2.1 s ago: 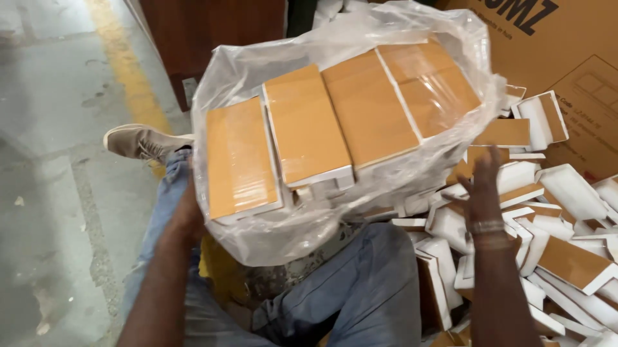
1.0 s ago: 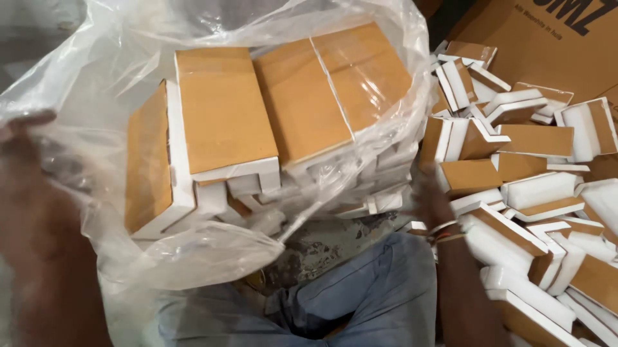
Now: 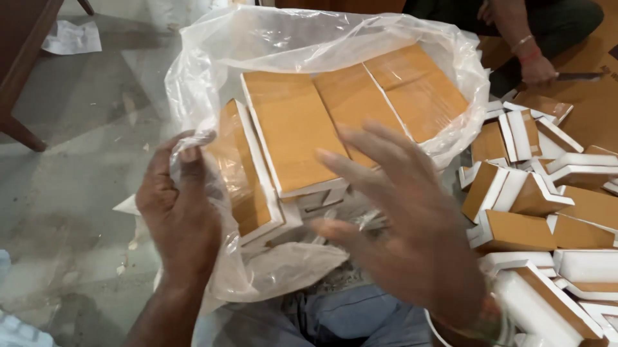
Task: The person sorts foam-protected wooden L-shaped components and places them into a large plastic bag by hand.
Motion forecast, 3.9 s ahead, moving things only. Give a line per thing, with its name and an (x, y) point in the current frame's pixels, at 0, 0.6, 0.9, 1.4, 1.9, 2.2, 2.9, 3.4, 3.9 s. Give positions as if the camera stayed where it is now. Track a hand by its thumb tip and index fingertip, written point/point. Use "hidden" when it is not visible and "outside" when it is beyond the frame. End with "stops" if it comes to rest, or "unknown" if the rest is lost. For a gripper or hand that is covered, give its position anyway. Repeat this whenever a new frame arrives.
large clear plastic bag of stacked corner protectors: (319, 154) (285, 170) (287, 169) (278, 163) (256, 165) (247, 164) (303, 146) (301, 148) (287, 152)
left hand: (189, 153)/(203, 143) (46, 244)/(61, 216) unknown
right hand: (323, 229)/(330, 164) (239, 199)/(254, 123) (249, 198)/(267, 124) (426, 82)/(439, 80) (330, 29)/(336, 33) (407, 36)/(409, 41) (510, 90)/(514, 94) (297, 83)/(310, 70) (256, 162)/(269, 120)

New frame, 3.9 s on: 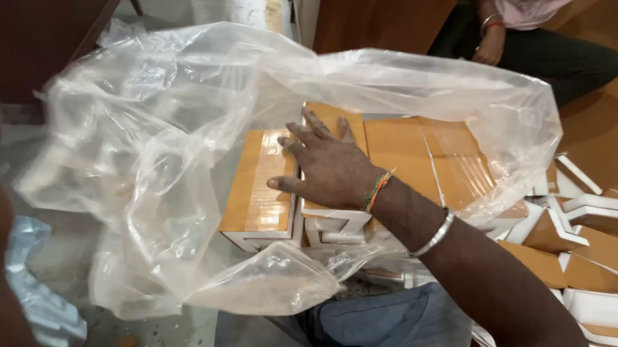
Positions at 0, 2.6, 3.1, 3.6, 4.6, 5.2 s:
large clear plastic bag of stacked corner protectors: (304, 173) (369, 139) (372, 171) (357, 209) (356, 177) (366, 205)
left hand: (17, 227)/(31, 224) (292, 98)/(285, 114) (293, 132)/(287, 125) (296, 170)/(281, 163) unknown

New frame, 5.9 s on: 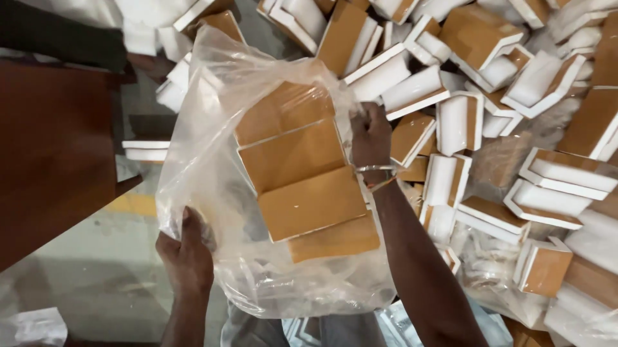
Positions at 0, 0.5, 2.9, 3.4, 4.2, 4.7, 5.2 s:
large clear plastic bag of stacked corner protectors: (280, 183) (273, 188) (255, 199) (261, 195) (269, 188) (270, 188) (265, 174)
brown L-shaped piece with white foam: (415, 92) (415, 92) (415, 92) (415, 92) (360, 101) (232, 101) (242, 75)
left hand: (190, 214)/(201, 212) (174, 212)/(191, 218) (310, 296)/(288, 255) unknown
right hand: (352, 115)/(357, 114) (311, 229)/(325, 215) (391, 206)/(392, 195) (397, 115)/(405, 101) (396, 147)/(406, 119) (269, 149)/(244, 133) (290, 112)/(273, 91)

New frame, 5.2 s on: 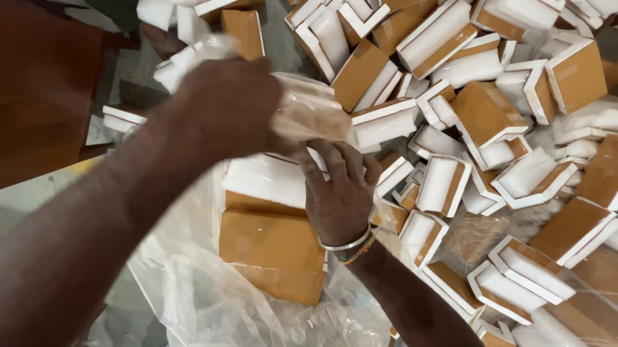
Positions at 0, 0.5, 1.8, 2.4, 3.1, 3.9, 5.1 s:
large clear plastic bag of stacked corner protectors: (256, 212) (260, 219) (255, 208) (254, 218) (254, 206) (282, 182) (282, 182)
brown L-shaped piece with white foam: (275, 173) (290, 187) (273, 171) (266, 167) (271, 156) (300, 144) (305, 142)
brown L-shaped piece with white foam: (384, 120) (384, 120) (384, 120) (384, 120) (384, 120) (384, 120) (441, 171)
left hand: (284, 158)/(265, 104) (273, 173)/(276, 151) (328, 204)/(322, 184) (322, 209)/(320, 178) (327, 182)/(312, 136) (341, 180)/(336, 160) (321, 179)/(328, 159)
right hand: (312, 171)/(301, 144) (307, 166)/(334, 149) (366, 175)/(370, 170) (315, 161)/(322, 154) (331, 169)/(346, 162) (386, 160)/(390, 152) (428, 205)/(454, 190)

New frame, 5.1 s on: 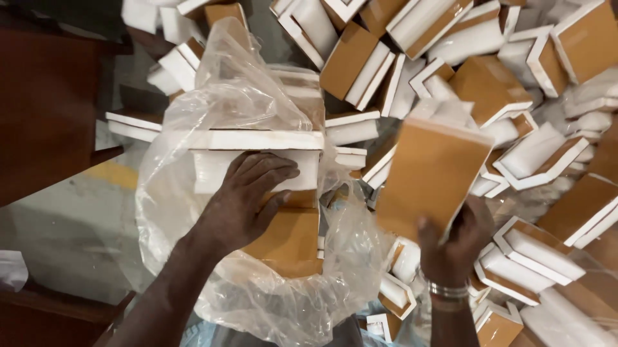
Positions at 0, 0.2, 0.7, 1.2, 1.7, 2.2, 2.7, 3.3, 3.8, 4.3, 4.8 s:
large clear plastic bag of stacked corner protectors: (256, 193) (256, 193) (256, 193) (256, 193) (254, 211) (238, 219) (236, 212) (242, 191) (237, 187) (244, 185) (244, 185)
brown L-shaped piece with white foam: (256, 159) (248, 168) (244, 154) stops
brown L-shaped piece with white foam: (433, 175) (317, 268) (247, 240) (245, 228) (244, 228) (244, 226) (247, 224) (246, 214) (239, 213) (244, 209) (242, 217)
left hand: (287, 196)/(292, 172) (260, 186)/(279, 170) (272, 194)/(275, 170) (191, 217)/(155, 201) (194, 289)/(192, 283) (127, 320)/(114, 320) (240, 243)/(245, 235) (231, 231)/(215, 227) (222, 229)/(205, 227) (226, 229)/(210, 222) (220, 239)/(204, 225)
right hand: (420, 215)/(451, 196) (366, 301)/(367, 270) (271, 272)/(256, 244) (249, 264)/(238, 210) (248, 259)/(238, 205) (250, 260)/(237, 213) (246, 255)/(244, 215) (326, 189)/(332, 192) (339, 194)/(354, 176) (277, 256)/(295, 210) (300, 223)/(315, 197)

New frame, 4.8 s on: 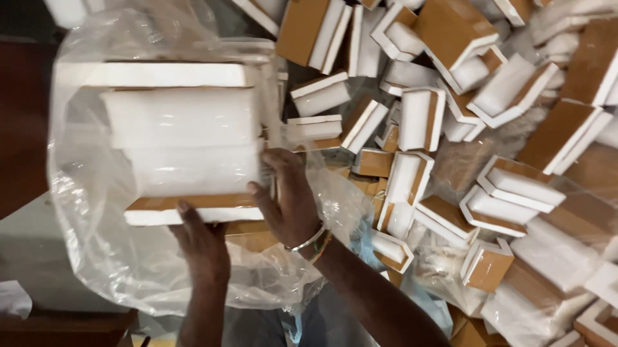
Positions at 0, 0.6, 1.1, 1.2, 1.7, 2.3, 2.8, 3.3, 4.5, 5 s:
large clear plastic bag of stacked corner protectors: (188, 159) (188, 159) (188, 159) (188, 159) (188, 159) (188, 159) (211, 207) (197, 219) hidden hidden
brown L-shaped piece with white foam: (196, 185) (176, 191) (199, 184) (202, 183) (217, 177) (199, 190) stops
brown L-shaped piece with white foam: (408, 178) (408, 178) (409, 154) (410, 154) (344, 232) outside (49, 336) (59, 314) hidden hidden
left hand: (176, 210)/(166, 202) (196, 225)/(155, 219) unknown
right hand: (254, 182)/(269, 154) (385, 186)/(393, 184) (413, 172)/(420, 165) (410, 173)/(417, 164) (377, 246)/(376, 232) (247, 273)/(215, 259) (204, 254)/(177, 245) (199, 244)/(177, 222) (399, 216)/(411, 217) (461, 197)/(453, 208)

